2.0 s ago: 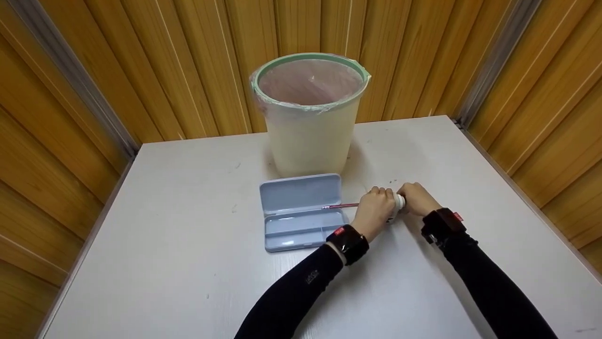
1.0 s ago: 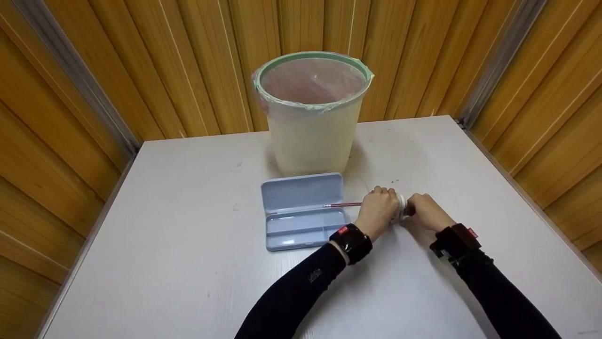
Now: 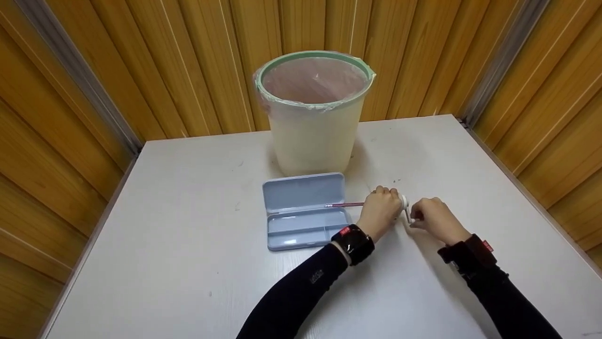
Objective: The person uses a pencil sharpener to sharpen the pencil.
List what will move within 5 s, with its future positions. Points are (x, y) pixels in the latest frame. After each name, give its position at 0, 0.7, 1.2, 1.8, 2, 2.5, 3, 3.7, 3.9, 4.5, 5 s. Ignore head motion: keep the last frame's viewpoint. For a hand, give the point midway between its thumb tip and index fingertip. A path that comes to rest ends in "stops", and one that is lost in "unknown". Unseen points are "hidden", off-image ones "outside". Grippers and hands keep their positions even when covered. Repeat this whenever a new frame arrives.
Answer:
white pencil sharpener crank handle: (409, 217) (412, 216) (412, 211) (413, 206) (413, 203) (410, 192) (407, 187) (405, 186) (405, 185) (401, 190) (402, 193)
right hand: (415, 226) (418, 224) (419, 221) (420, 213) (421, 210) (417, 195) (413, 188) (412, 187) (411, 187) (408, 193) (411, 201)

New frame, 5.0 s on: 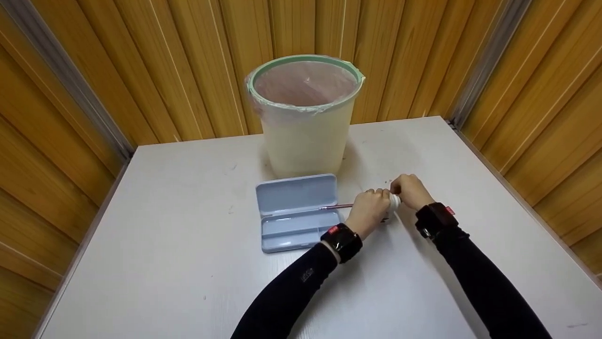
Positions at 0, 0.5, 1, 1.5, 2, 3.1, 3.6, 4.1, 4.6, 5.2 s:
white pencil sharpener crank handle: (393, 193) (396, 197) (399, 203) (400, 210) (398, 213) (404, 212) (405, 201) (401, 191) (397, 187) (396, 186)
right hand: (402, 200) (400, 208) (402, 214) (401, 221) (402, 226) (411, 220) (410, 206) (407, 193) (403, 188) (402, 187)

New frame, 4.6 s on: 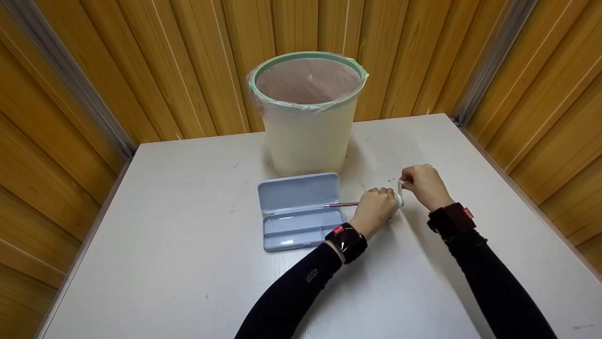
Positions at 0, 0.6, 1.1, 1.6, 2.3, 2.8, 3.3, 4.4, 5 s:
white pencil sharpener crank handle: (401, 186) (399, 185) (395, 187) (397, 192) (401, 199) (402, 204) (402, 215) (408, 201) (405, 190)
right hand: (407, 187) (406, 186) (403, 191) (404, 199) (403, 210) (404, 212) (408, 226) (414, 207) (410, 192)

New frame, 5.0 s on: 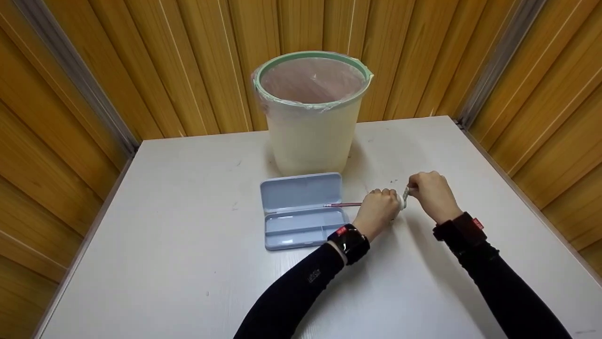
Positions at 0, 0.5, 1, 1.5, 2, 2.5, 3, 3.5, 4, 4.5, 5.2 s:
white pencil sharpener crank handle: (407, 191) (402, 187) (400, 187) (398, 191) (401, 197) (404, 205) (404, 213) (407, 217) (409, 211) (411, 199) (403, 187)
right hand: (413, 194) (408, 188) (406, 190) (405, 199) (404, 206) (407, 215) (406, 223) (413, 228) (417, 219) (416, 203) (409, 188)

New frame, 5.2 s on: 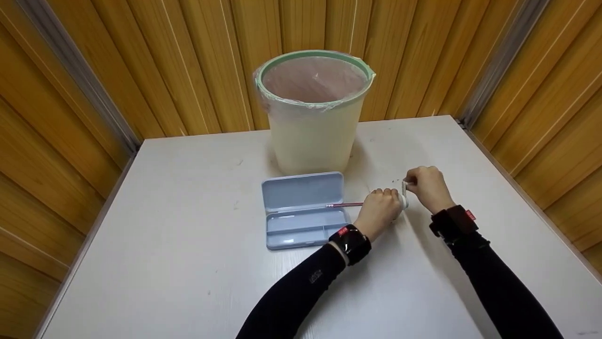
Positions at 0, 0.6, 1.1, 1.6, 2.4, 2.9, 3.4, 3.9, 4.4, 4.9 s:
white pencil sharpener crank handle: (404, 186) (402, 191) (405, 200) (407, 207) (406, 211) (404, 213) hidden hidden hidden hidden
left hand: (396, 201) (396, 202) (397, 203) (398, 203) (395, 202) (394, 203) (386, 208) (369, 208) stops
right hand: (411, 188) (408, 200) (409, 212) (408, 219) (408, 220) (400, 204) (397, 205) (391, 207) (385, 209) (385, 208)

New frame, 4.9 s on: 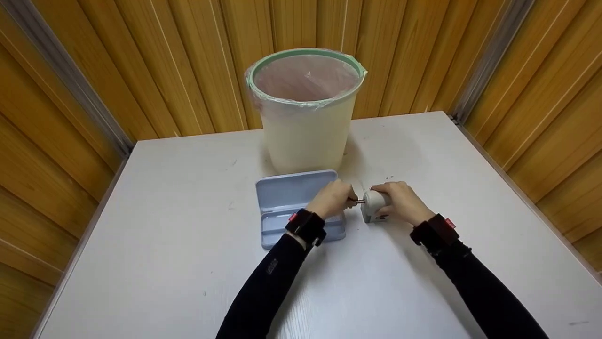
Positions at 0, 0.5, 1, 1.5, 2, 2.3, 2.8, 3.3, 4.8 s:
red pencil: (344, 202) (345, 202) (344, 203) (340, 203) (311, 204) (309, 201) (300, 201) (292, 214) (295, 220)
left hand: (360, 208) (359, 207) (355, 209) (351, 208) (320, 208) (317, 207) (305, 207) (297, 218) (304, 224)

